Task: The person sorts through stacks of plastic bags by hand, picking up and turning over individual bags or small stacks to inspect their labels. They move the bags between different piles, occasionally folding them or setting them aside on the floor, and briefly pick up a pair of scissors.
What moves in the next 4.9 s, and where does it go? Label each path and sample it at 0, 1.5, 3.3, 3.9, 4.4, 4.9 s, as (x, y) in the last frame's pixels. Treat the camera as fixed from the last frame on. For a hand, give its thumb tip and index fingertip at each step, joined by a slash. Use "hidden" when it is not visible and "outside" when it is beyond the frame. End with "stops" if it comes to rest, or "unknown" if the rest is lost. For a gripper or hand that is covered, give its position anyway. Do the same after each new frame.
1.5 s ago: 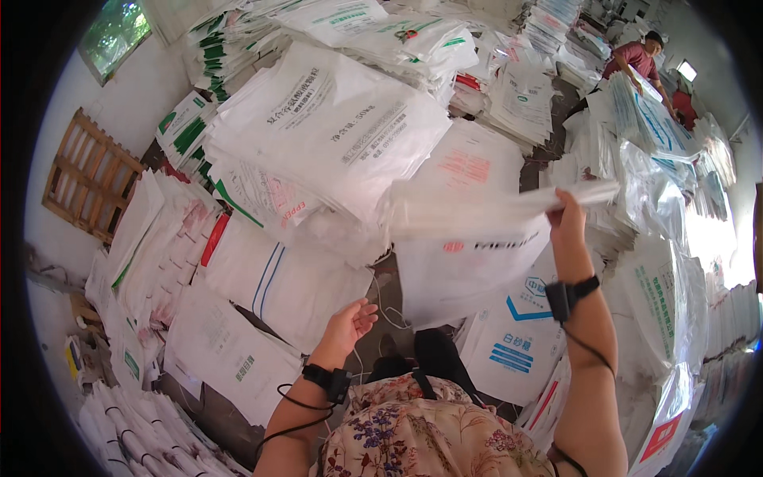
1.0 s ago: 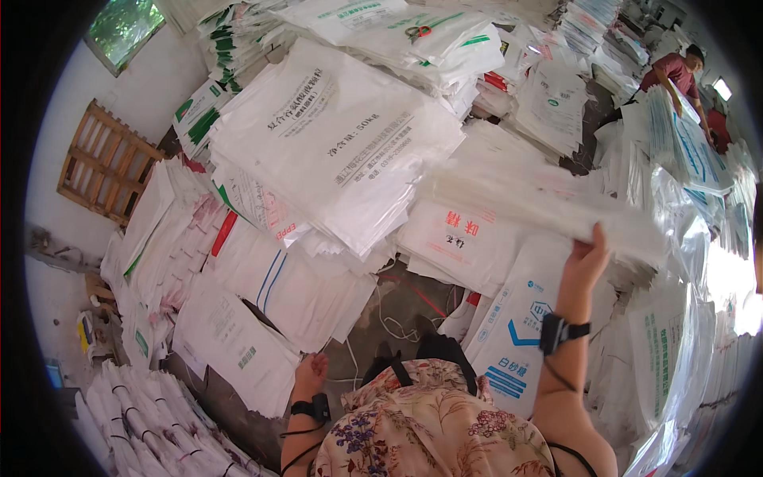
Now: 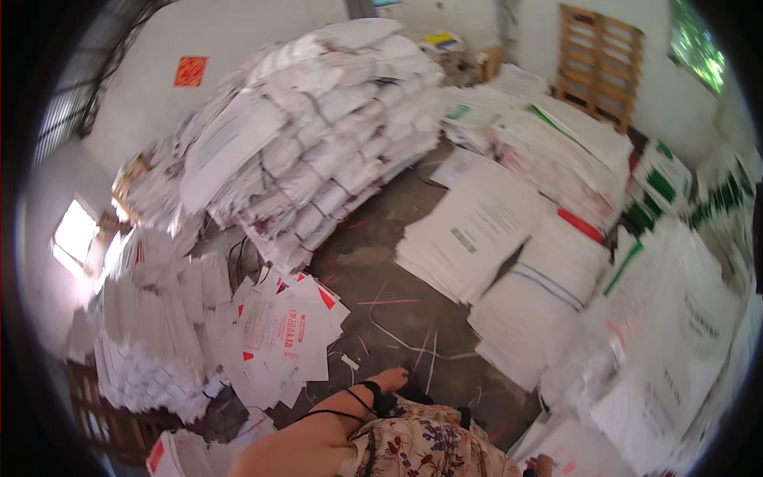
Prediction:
white sugar bags with blue stripes: (232, 145) (232, 145) (255, 158) (249, 105) (247, 139) (244, 113)
left hand: (407, 385)/(409, 379) (315, 252)/(318, 252) (286, 199)/(281, 207) (273, 162)/(273, 155) (277, 168)/(274, 156) (289, 212)/(286, 212)
right hand: (527, 462)/(529, 464) (307, 168)/(290, 157) (310, 140)/(300, 142) (270, 68)/(268, 62) (295, 101)/(285, 98) (295, 88)/(291, 82)

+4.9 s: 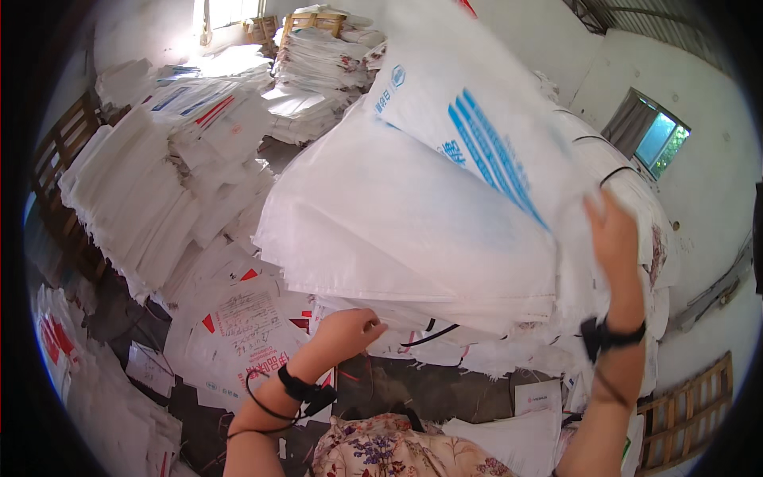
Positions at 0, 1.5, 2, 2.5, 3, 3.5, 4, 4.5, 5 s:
white sugar bags with blue stripes: (483, 125) (365, 448) outside outside outside outside outside outside hidden
left hand: (372, 330)/(368, 321) outside outside outside outside outside outside outside unknown
right hand: (587, 212)/(590, 189) outside outside unknown

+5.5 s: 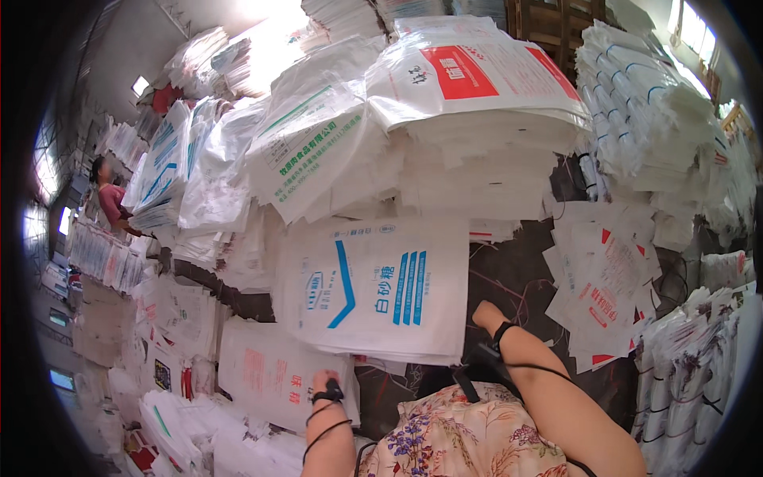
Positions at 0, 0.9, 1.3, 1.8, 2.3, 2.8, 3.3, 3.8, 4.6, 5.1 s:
left hand: (332, 375)/(333, 377) (392, 333)/(397, 343) (427, 307)/(427, 310) (502, 310)/(503, 312) (585, 329)/(585, 327) (675, 339)/(672, 337) (725, 329)/(721, 321) (741, 345)/(739, 345) (744, 333)/(744, 328) (732, 329)/(731, 312)
right hand: (478, 315)/(476, 314) (552, 345)/(548, 342) (532, 408)/(532, 404) (538, 436)/(534, 433) (631, 435)/(633, 432) unknown

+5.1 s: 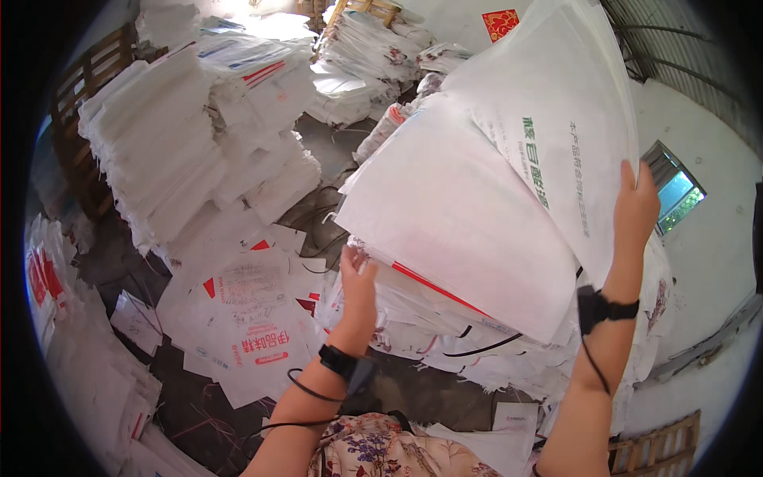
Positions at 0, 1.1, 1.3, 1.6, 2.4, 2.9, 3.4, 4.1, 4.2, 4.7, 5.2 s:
white bags with green lettering: (525, 167) (520, 195) (513, 187) (490, 135) (466, 180) (454, 211) (525, 322) (513, 460) (479, 468) outside outside
left hand: (374, 262)/(354, 244) (399, 240)/(402, 238) (398, 240)/(402, 240) (494, 158)/(494, 169) (486, 257)/(489, 231) (451, 242)/(452, 217) (495, 331)/(507, 309) (459, 456)/(468, 448) (452, 450)/(459, 442) (371, 379)/(374, 374) (369, 357)/(366, 354)
right hand: (627, 163)/(634, 161) (652, 182)/(658, 181) (630, 204)/(638, 202) (527, 248)/(543, 222) (525, 278)/(535, 253) (505, 336)/(507, 314) (499, 471)/(528, 450) unknown

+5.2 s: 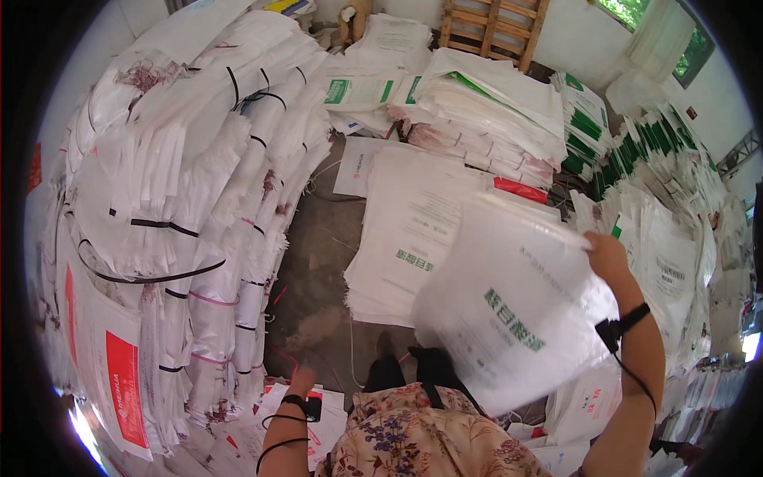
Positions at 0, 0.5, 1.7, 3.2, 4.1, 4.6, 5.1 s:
white bags with green lettering: (519, 304) (471, 168) (415, 253) stops
white MEIHUA bag with red bands: (105, 364) (105, 364) (105, 364) (130, 380) (115, 382) (121, 404) (121, 384)
white bags with orange-red text: hidden hidden hidden hidden (172, 417) (185, 442) (176, 431)
left hand: (311, 380)/(310, 380) (329, 382)/(326, 380) (382, 417)/(380, 415) (194, 446)/(193, 441) (194, 435)/(188, 429) (188, 440)/(183, 435) (188, 441)/(183, 440)
right hand: (585, 250)/(586, 238) (538, 182)/(528, 166) (483, 326)/(481, 325) (164, 369)/(165, 362) (134, 355)/(129, 368) (171, 396)/(163, 400) (160, 374)/(163, 366)

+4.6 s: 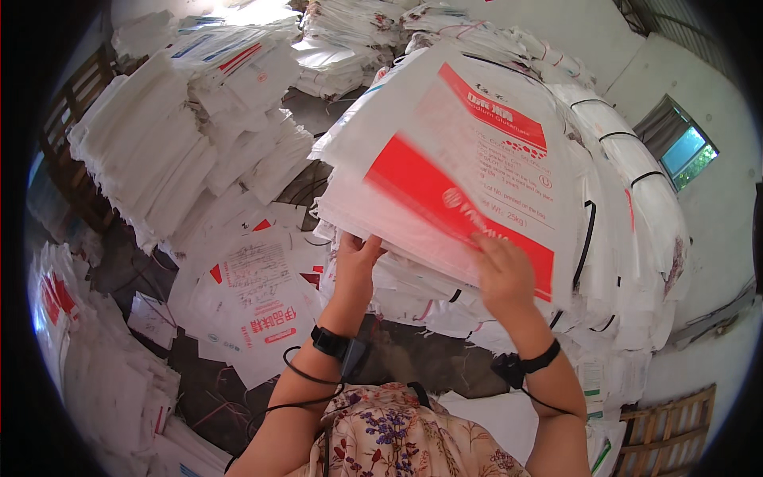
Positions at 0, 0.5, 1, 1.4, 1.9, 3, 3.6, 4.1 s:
white MEIHUA bag with red bands: (477, 167) (476, 160) (485, 164) (478, 154) (611, 151) (653, 208) stops
white bags with orange-red text: (358, 209) (376, 202) (395, 196) (430, 179) (475, 160) (492, 133) stops
left hand: (379, 231)/(374, 214) (395, 245)/(372, 216) (406, 242)/(388, 218) (376, 241)/(339, 217) (353, 243)/(317, 212) (428, 195)/(449, 187) (436, 238)/(431, 228) (435, 220)/(439, 215)
right hand: (482, 261)/(476, 246) (488, 236)/(491, 239) (487, 234)/(487, 234) (481, 244)/(466, 222) (676, 220)/(685, 208) (528, 287)/(543, 269) (521, 271)/(527, 252) (514, 266)/(515, 247)

